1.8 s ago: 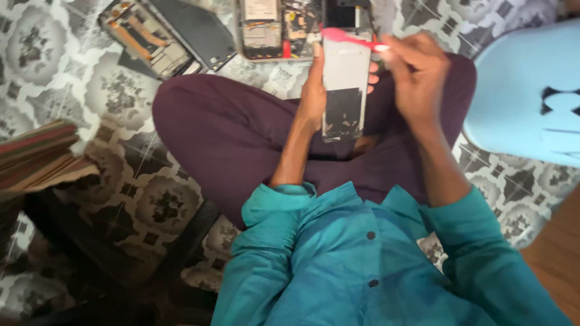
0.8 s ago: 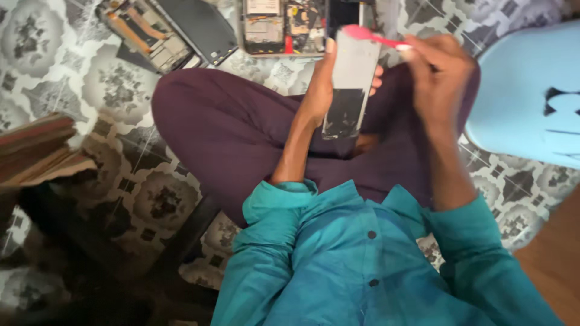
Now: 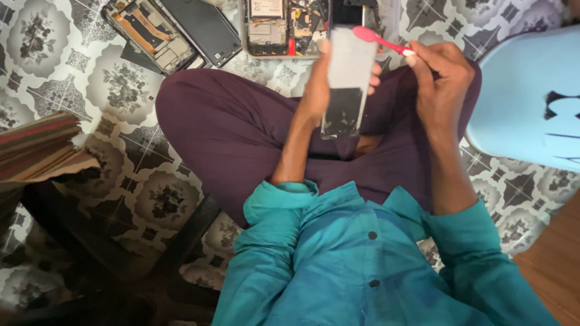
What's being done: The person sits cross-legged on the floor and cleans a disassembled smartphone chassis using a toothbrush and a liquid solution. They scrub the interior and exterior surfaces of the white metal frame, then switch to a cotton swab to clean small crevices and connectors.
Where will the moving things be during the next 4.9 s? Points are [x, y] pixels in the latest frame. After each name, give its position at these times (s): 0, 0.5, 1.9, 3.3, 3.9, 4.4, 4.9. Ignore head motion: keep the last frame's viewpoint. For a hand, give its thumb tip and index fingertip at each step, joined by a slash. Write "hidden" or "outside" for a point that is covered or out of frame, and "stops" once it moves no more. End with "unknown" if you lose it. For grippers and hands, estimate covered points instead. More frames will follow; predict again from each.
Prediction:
pink toothbrush: [404, 52] [357, 67] [355, 103] [372, 126] [372, 126] [360, 141] [353, 148]
grey phone panel with black patch: [348, 82] [337, 75] [331, 77] [310, 69] [306, 69] [310, 68] [311, 64]
left hand: [322, 45]/[367, 54] [307, 45]/[351, 44] [301, 45]/[343, 45] [270, 49]/[311, 33] [264, 53]/[305, 33] [265, 54]/[304, 30] [265, 53]/[308, 26]
right hand: [408, 58]/[410, 40] [365, 80]/[363, 61] [364, 113]/[359, 99] [374, 139]/[372, 125] [367, 142]/[364, 133] [368, 147]/[363, 141] [368, 149]/[367, 144]

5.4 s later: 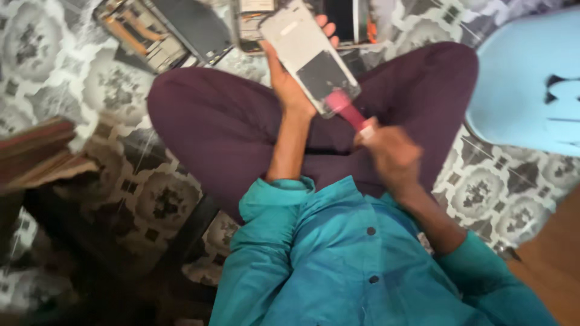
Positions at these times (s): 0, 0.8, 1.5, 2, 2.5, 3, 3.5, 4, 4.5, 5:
pink toothbrush: [364, 129] [378, 123] [372, 109] [377, 129] [389, 57] [418, 51] [416, 53] [378, 57] [349, 106] [351, 142]
grey phone panel with black patch: [309, 57] [311, 56] [320, 57] [321, 59] [336, 74] [345, 80] [349, 82] [344, 82] [335, 68] [329, 63]
left hand: [259, 45]/[301, 15] [266, 42]/[313, 15] [277, 39]/[332, 20] [279, 41]/[327, 16] [300, 38]/[354, 33] [315, 39]/[369, 45] [327, 41]/[375, 55] [316, 42]/[365, 53] [302, 36]/[353, 35] [294, 36]/[344, 36]
right hand: [372, 134]/[367, 130] [385, 139]/[384, 129] [381, 123]/[376, 124] [383, 139]/[378, 139] [403, 75]/[398, 72] [434, 61]/[436, 58] [434, 63]/[436, 65] [399, 69]/[397, 64] [359, 114]/[356, 90] [362, 150]/[355, 127]

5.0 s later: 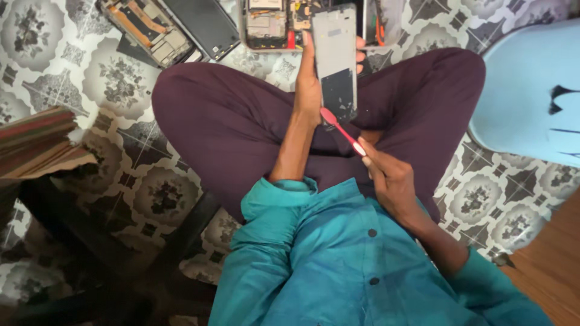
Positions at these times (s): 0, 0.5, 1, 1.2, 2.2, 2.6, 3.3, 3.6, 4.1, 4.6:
pink toothbrush: [356, 145] [360, 151] [358, 150] [362, 145] [357, 143] [378, 116] [347, 124] [353, 106] [339, 109] [338, 96]
grey phone panel with black patch: [336, 64] [320, 60] [313, 59] [308, 60] [309, 62] [321, 62] [320, 64] [316, 60] [327, 60] [326, 62]
left hand: [302, 36]/[352, 38] [280, 37]/[326, 25] [281, 39]/[317, 27] [275, 41]/[318, 33] [266, 45]/[316, 26] [280, 42]/[330, 27] [272, 48]/[327, 23] [271, 47]/[330, 26] [281, 49]/[339, 28] [280, 51]/[340, 33]
right hand: [367, 153]/[361, 130] [366, 161]/[362, 139] [367, 165]/[362, 144] [378, 157]/[371, 144] [378, 149]/[371, 143] [379, 139]/[370, 123] [371, 127]/[365, 119] [372, 116]/[367, 114] [362, 114]/[358, 117] [350, 113]/[349, 115]

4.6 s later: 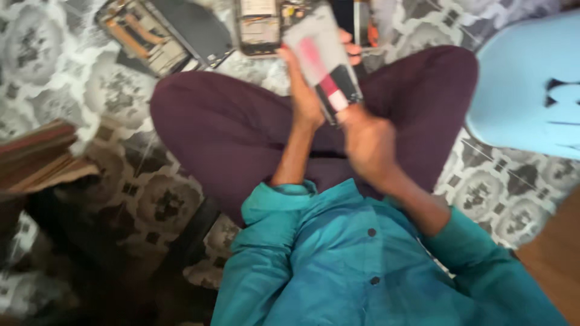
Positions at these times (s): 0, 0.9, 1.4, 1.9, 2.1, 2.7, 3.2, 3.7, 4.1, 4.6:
pink toothbrush: [335, 97] [331, 92] [363, 68] [364, 76] [340, 111] [359, 112] [347, 135] [355, 140] [373, 128] [366, 139]
grey phone panel with black patch: [322, 63] [332, 64] [337, 70] [330, 67] [323, 68] [322, 68] [319, 63] [322, 60] [306, 63] [309, 63]
left hand: [277, 53]/[336, 35] [289, 53]/[349, 41] [291, 53]/[344, 38] [286, 53]/[343, 40] [280, 58]/[344, 42] [275, 55]/[335, 33] [269, 53]/[329, 26] [265, 50]/[328, 27] [254, 54]/[311, 27] [255, 53]/[308, 20]
right hand: [348, 113]/[346, 115] [356, 104]/[350, 106] [361, 96]/[355, 101] [366, 105]/[358, 109] [364, 114]/[362, 117] [371, 125]/[366, 130] [372, 137]/[369, 141] [374, 147]/[367, 149] [380, 146]/[373, 150] [381, 148]/[377, 149]

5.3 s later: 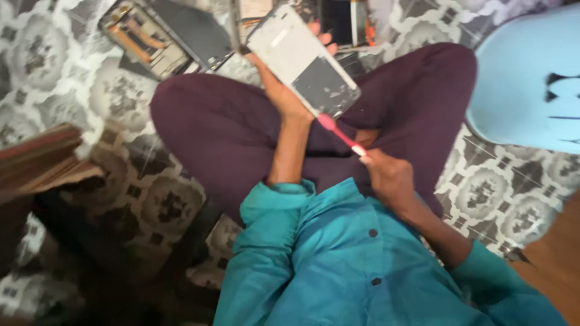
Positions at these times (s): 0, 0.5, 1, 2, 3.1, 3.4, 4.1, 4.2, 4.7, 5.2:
pink toothbrush: [356, 148] [344, 132] [354, 114] [347, 100] [386, 51] [386, 51] [376, 49] [376, 49] [409, 45] [409, 43]
grey phone panel with black patch: [303, 62] [306, 63] [313, 63] [318, 65] [304, 65] [252, 52] [128, 44] [139, 41] stops
left hand: [248, 58]/[293, 21] [249, 57]/[301, 25] [256, 54]/[311, 23] [265, 51]/[323, 26] [303, 49]/[292, 31] [220, 36]/[208, 22] [86, 34]/[94, 40] [72, 34]/[82, 40] outside [340, 6]/[323, 3]
right hand: [376, 150]/[371, 152] [360, 141]/[354, 144] [361, 128]/[359, 132] [356, 117]/[352, 118] [390, 69]/[377, 86] [389, 70]/[377, 86] [381, 66]/[371, 83] [380, 66]/[371, 83] [401, 64]/[395, 83] [400, 62]/[396, 80]

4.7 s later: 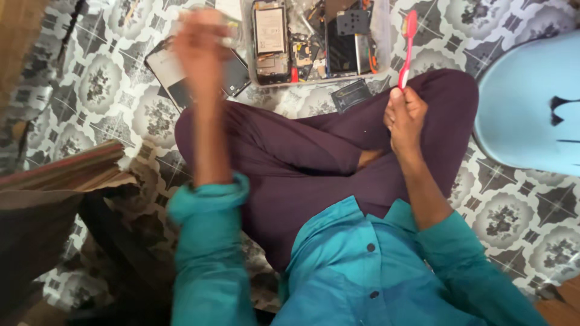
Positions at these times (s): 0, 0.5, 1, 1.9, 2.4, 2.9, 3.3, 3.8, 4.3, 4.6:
pink toothbrush: [404, 72] [404, 71] [399, 72] [397, 70] [392, 71] [366, 50] hidden hidden hidden hidden
white phone chassis with orange flex cables: [345, 43] [354, 45] [359, 40] [304, 30] [310, 60] [305, 69] [312, 69] [305, 62] [301, 63] [300, 62]
left hand: [209, 20]/[216, 17] [345, 40]/[330, 38] [357, 41]/[338, 40] [292, 26]/[343, 17] [283, 53]/[330, 37] [305, 68]/[323, 50] [312, 69]/[321, 53] [307, 65]/[320, 50] [270, 56]/[316, 41] [269, 55]/[316, 40]
right hand: [397, 90]/[393, 106] [396, 88]/[394, 104] [392, 87]/[391, 105] [391, 87]/[388, 102] [390, 88]/[379, 103] [369, 66]/[357, 61] [334, 74]/[324, 72] [319, 94]/[320, 85] [312, 99]/[312, 79] [313, 102]/[310, 83]

